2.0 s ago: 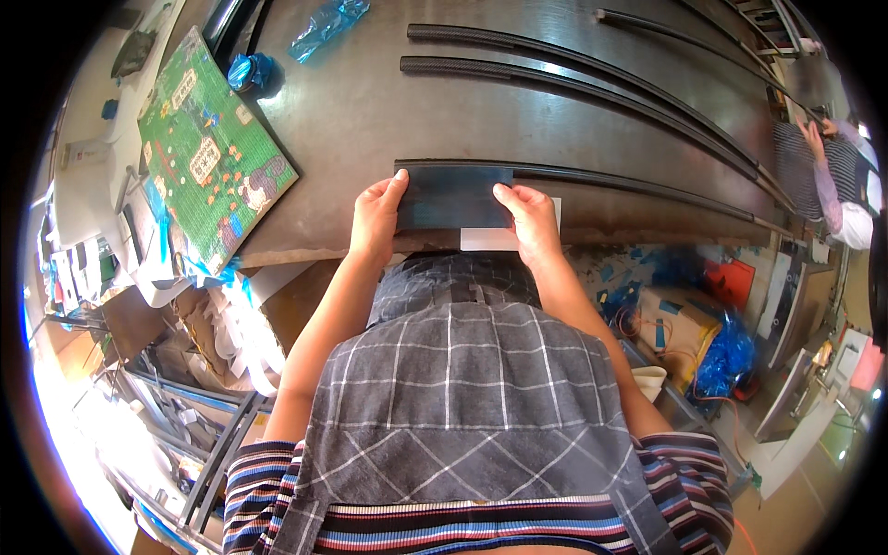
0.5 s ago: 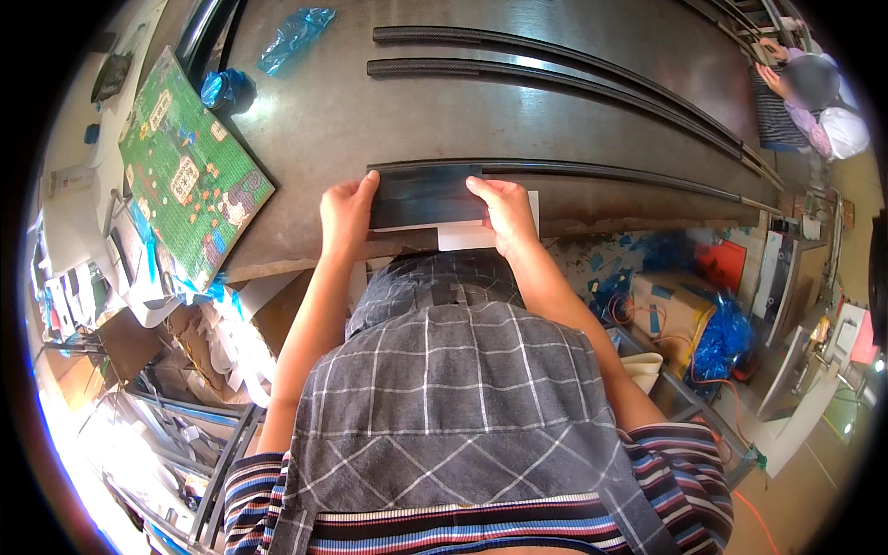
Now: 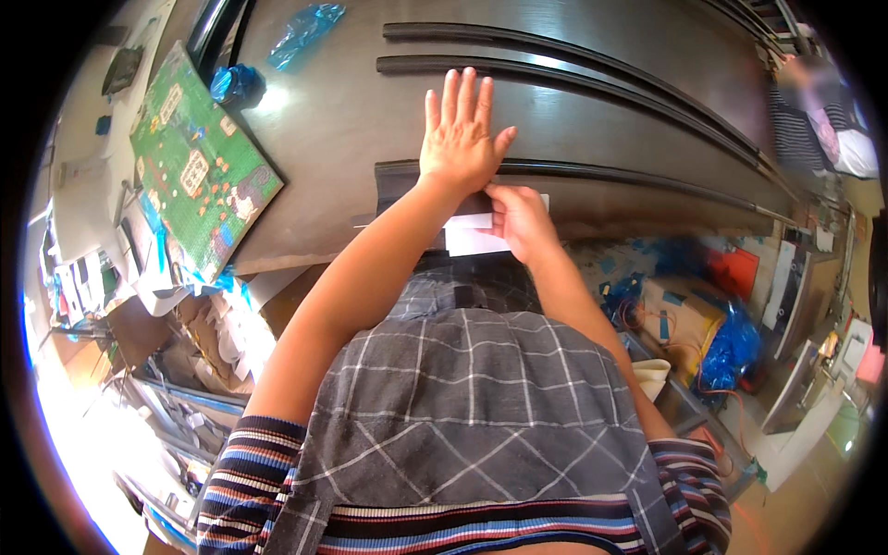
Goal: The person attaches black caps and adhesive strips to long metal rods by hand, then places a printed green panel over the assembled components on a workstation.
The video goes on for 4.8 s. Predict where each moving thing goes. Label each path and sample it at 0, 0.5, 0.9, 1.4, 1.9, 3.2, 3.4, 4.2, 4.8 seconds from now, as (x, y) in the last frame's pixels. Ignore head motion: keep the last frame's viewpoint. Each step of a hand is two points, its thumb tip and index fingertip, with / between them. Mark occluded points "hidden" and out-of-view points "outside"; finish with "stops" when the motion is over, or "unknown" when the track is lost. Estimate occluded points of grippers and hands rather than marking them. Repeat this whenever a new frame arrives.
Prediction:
black rectangular adhesive patch: (409, 187) (454, 195) (444, 194) (444, 194) (444, 194) (444, 194) (444, 194) (444, 194) (426, 192)
white backing paper: (469, 222) (455, 226) (439, 283) (303, 323) hidden hidden hidden hidden hidden
blue protective film strip: hidden hidden hidden hidden hidden hidden hidden (386, 212) (282, 229)
left hand: (511, 129)/(488, 78) (483, 121)/(446, 72) (440, 124)/(401, 82) (297, 316)/(283, 293) (324, 231)/(296, 197) (436, 201)/(402, 151) (439, 198)/(426, 154) (362, 249)/(358, 244) (200, 242)/(190, 255)
right hand: (491, 184)/(479, 188) (473, 217)/(464, 215) (474, 280)/(479, 290) (372, 229)/(376, 221) (391, 237)/(391, 230) (486, 193)/(489, 185) (490, 195)/(494, 189) (613, 192)/(620, 165) (604, 169)/(596, 158)

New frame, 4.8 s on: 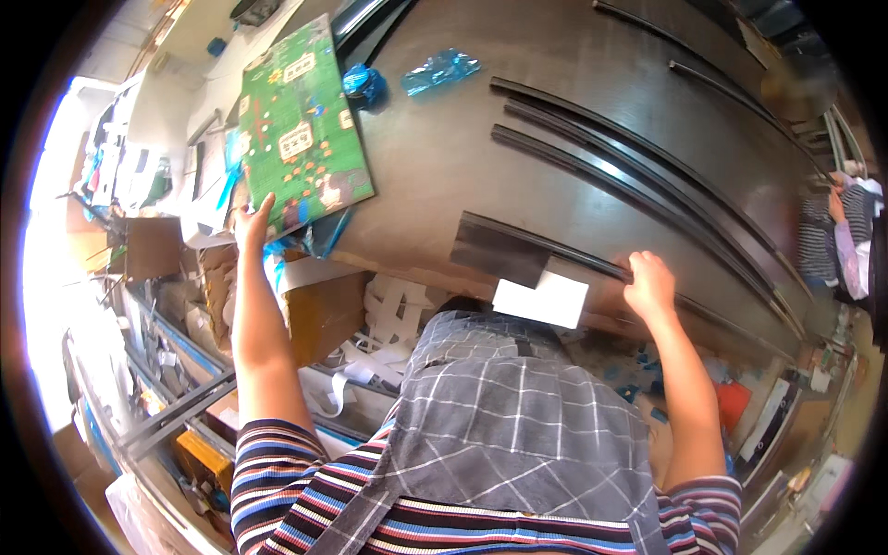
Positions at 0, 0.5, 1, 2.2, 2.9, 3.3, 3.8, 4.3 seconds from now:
green printed mat: (301, 128) (355, 105) (479, 144) (485, 148) (443, 131) (299, 152) stops
long black rod: (622, 272) (629, 302) (604, 288) (602, 260) (619, 261) (639, 251) (622, 239) (622, 239)
long black rod: (638, 150) (638, 150) (638, 150) (638, 150) (638, 150) (638, 150) (689, 196) (724, 228)
black rectangular adhesive patch: (501, 250) (496, 259) (490, 230) (495, 226) (495, 218) (519, 195) (495, 190) (495, 190)
left hand: (267, 199)/(251, 206) (283, 180)/(288, 163) (403, 208)/(383, 188) (481, 175)/(465, 139) (365, 151)/(356, 138) (434, 115)/(426, 83) (526, 125)/(519, 104) (534, 163)/(531, 137)
right hand: (640, 281)/(636, 270) (650, 318)/(650, 308) (612, 297)/(616, 285) (610, 241)/(646, 220) (626, 269)/(627, 260) (633, 262)/(662, 227) (661, 264)/(702, 256) (762, 250)/(740, 228)

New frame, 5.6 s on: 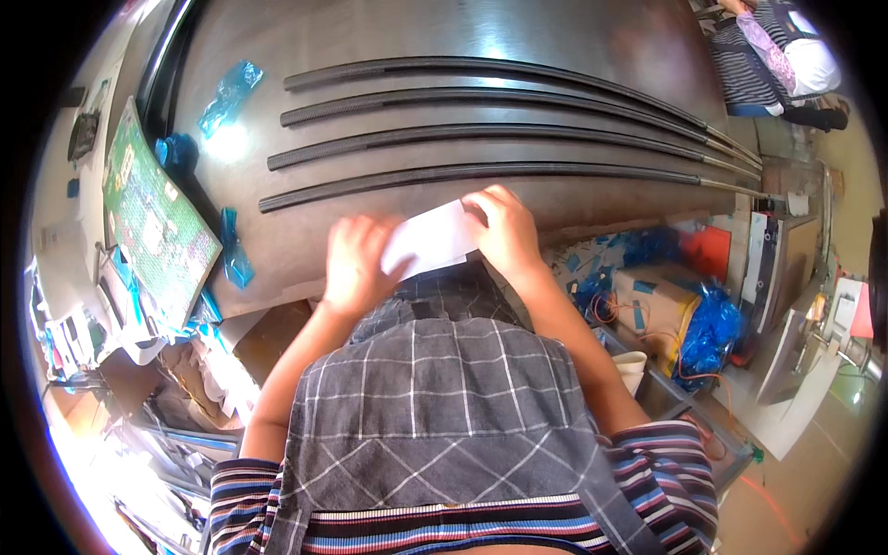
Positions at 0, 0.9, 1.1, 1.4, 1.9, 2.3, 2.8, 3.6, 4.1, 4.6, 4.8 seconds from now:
black rectangular adhesive patch: (430, 239) (408, 238) (410, 238) (411, 237) (413, 234) (410, 238) (419, 223) (419, 229) (423, 227) (415, 224) (405, 218)
white backing paper: (430, 239) (408, 231) (410, 231) (411, 230) (413, 227) (387, 239) (377, 242) (421, 246) (421, 254) (428, 254) (419, 243)
left hand: (400, 254)/(399, 217) (430, 263)/(444, 239) unknown
right hand: (477, 216)/(479, 204) (458, 211)/(464, 207) (462, 232)/(465, 227) (467, 228)/(469, 221) (460, 215)/(466, 215) (459, 225)/(463, 222) (449, 242)/(451, 241) (441, 232)/(443, 229) (438, 263)/(439, 264) (479, 270)/(477, 224) (480, 272)/(491, 224)

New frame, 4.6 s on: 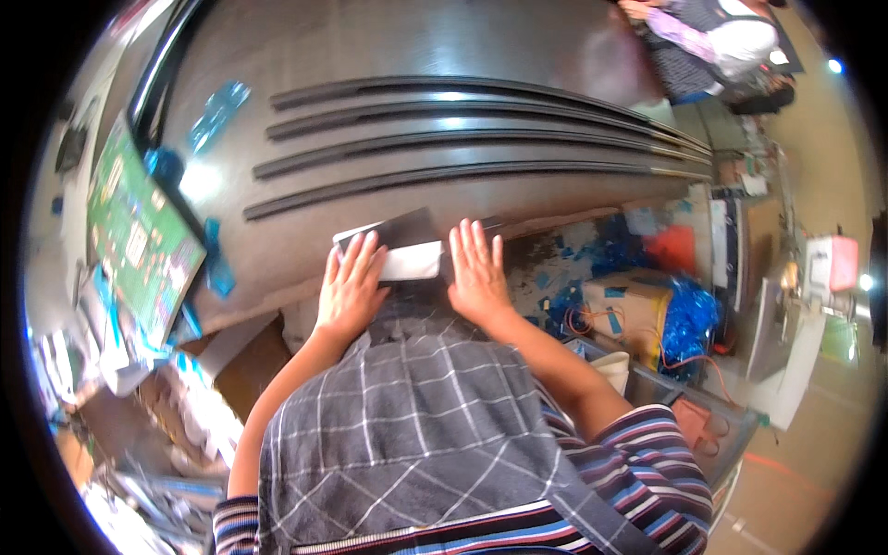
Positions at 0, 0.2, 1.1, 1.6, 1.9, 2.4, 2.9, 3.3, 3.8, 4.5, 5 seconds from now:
black rectangular adhesive patch: (394, 233) (392, 225) (302, 235) (284, 224) (283, 223) (284, 223) (285, 223) (289, 220) (258, 222) (286, 217) (286, 217)
white backing paper: (408, 262) (400, 250) (314, 276) (299, 266) (298, 266) (297, 266) (294, 268) (296, 266) (331, 250) (355, 306) (328, 321)
left hand: (380, 291)/(382, 249) (365, 267)/(374, 243) (283, 226)/(292, 233) (263, 215)/(276, 221) (261, 215)/(275, 222) (258, 213)/(273, 221) (257, 215)/(273, 222) (272, 193)/(257, 181) (354, 146)/(320, 107) (348, 153)/(319, 113) (321, 314)/(325, 280)
right hand: (458, 276)/(453, 229) (460, 276)/(467, 226) (352, 228)/(356, 230) (337, 213)/(343, 228) (335, 212)/(339, 226) (337, 211)/(340, 225) (336, 209)/(339, 225) (338, 208)/(341, 220) (354, 223)/(344, 222) (392, 298)/(387, 306) (435, 254)/(435, 235)

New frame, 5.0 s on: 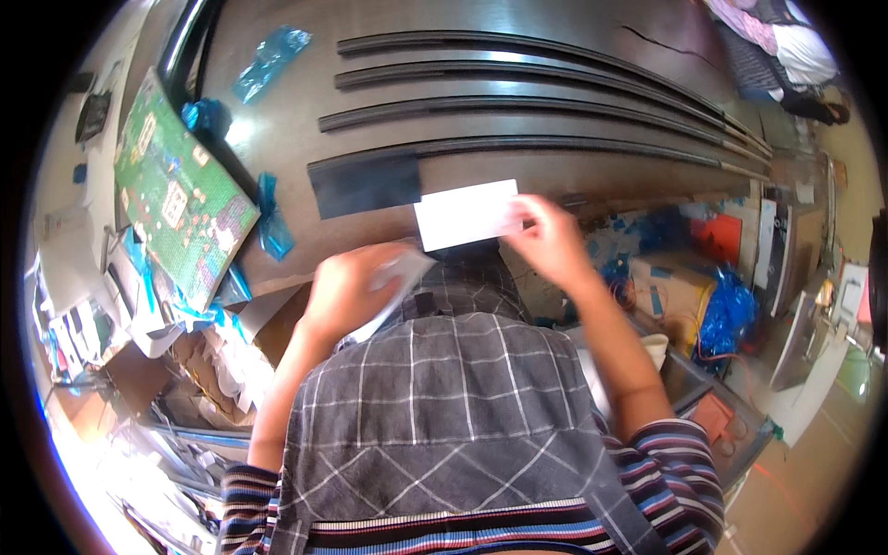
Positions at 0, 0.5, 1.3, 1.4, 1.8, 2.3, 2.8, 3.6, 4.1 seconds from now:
small metal blade: (576, 200) (578, 197) (418, 164) (416, 164) (418, 154) (410, 171) (394, 202) (454, 187) (463, 191)
left hand: (389, 282)/(394, 245) (276, 255)/(237, 233) unknown
right hand: (514, 225)/(515, 204) (587, 201)/(593, 195) (430, 173)/(426, 161) (429, 173)/(425, 161) (424, 177)/(422, 166) (424, 184)/(420, 172) (411, 200)/(410, 188) (463, 195)/(461, 187) (477, 204)/(478, 195)

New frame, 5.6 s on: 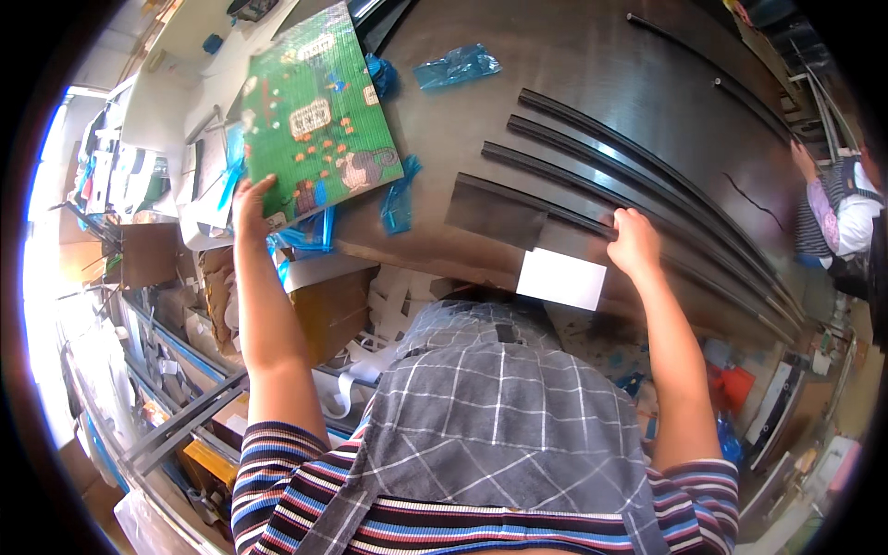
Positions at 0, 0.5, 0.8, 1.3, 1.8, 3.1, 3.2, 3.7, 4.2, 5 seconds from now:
green printed mat: (316, 118) (460, 134) (467, 149) (473, 152) (473, 152) (362, 110) (353, 107) stops
long black rod: (617, 234) (599, 286) (594, 280) (584, 266) (593, 233) (615, 244) stops
black rectangular adhesive patch: (497, 212) (472, 250) (465, 242) (484, 224) (502, 204) stops
white rectangular sheets: (562, 279) (562, 279) (562, 279) (562, 279) (562, 279) (562, 279) (568, 277) (548, 283) (253, 204) (190, 172)
left hand: (272, 178)/(272, 174) (386, 200)/(386, 183) (391, 203)/(386, 185) (473, 238)/(456, 194) (510, 156)/(489, 112) (315, 150)/(294, 124) (378, 162)/(369, 128) (510, 177)/(496, 131) (242, 224)/(241, 220) (325, 234)/(313, 222)
right hand: (622, 237)/(619, 229) (604, 296)/(608, 289) (582, 287)/(589, 272) (576, 256)/(618, 230) (597, 181)/(635, 162) (588, 280)/(602, 245) (577, 296)/(591, 263) (573, 286)/(581, 283) (518, 260)/(523, 231) (456, 85)/(471, 85)

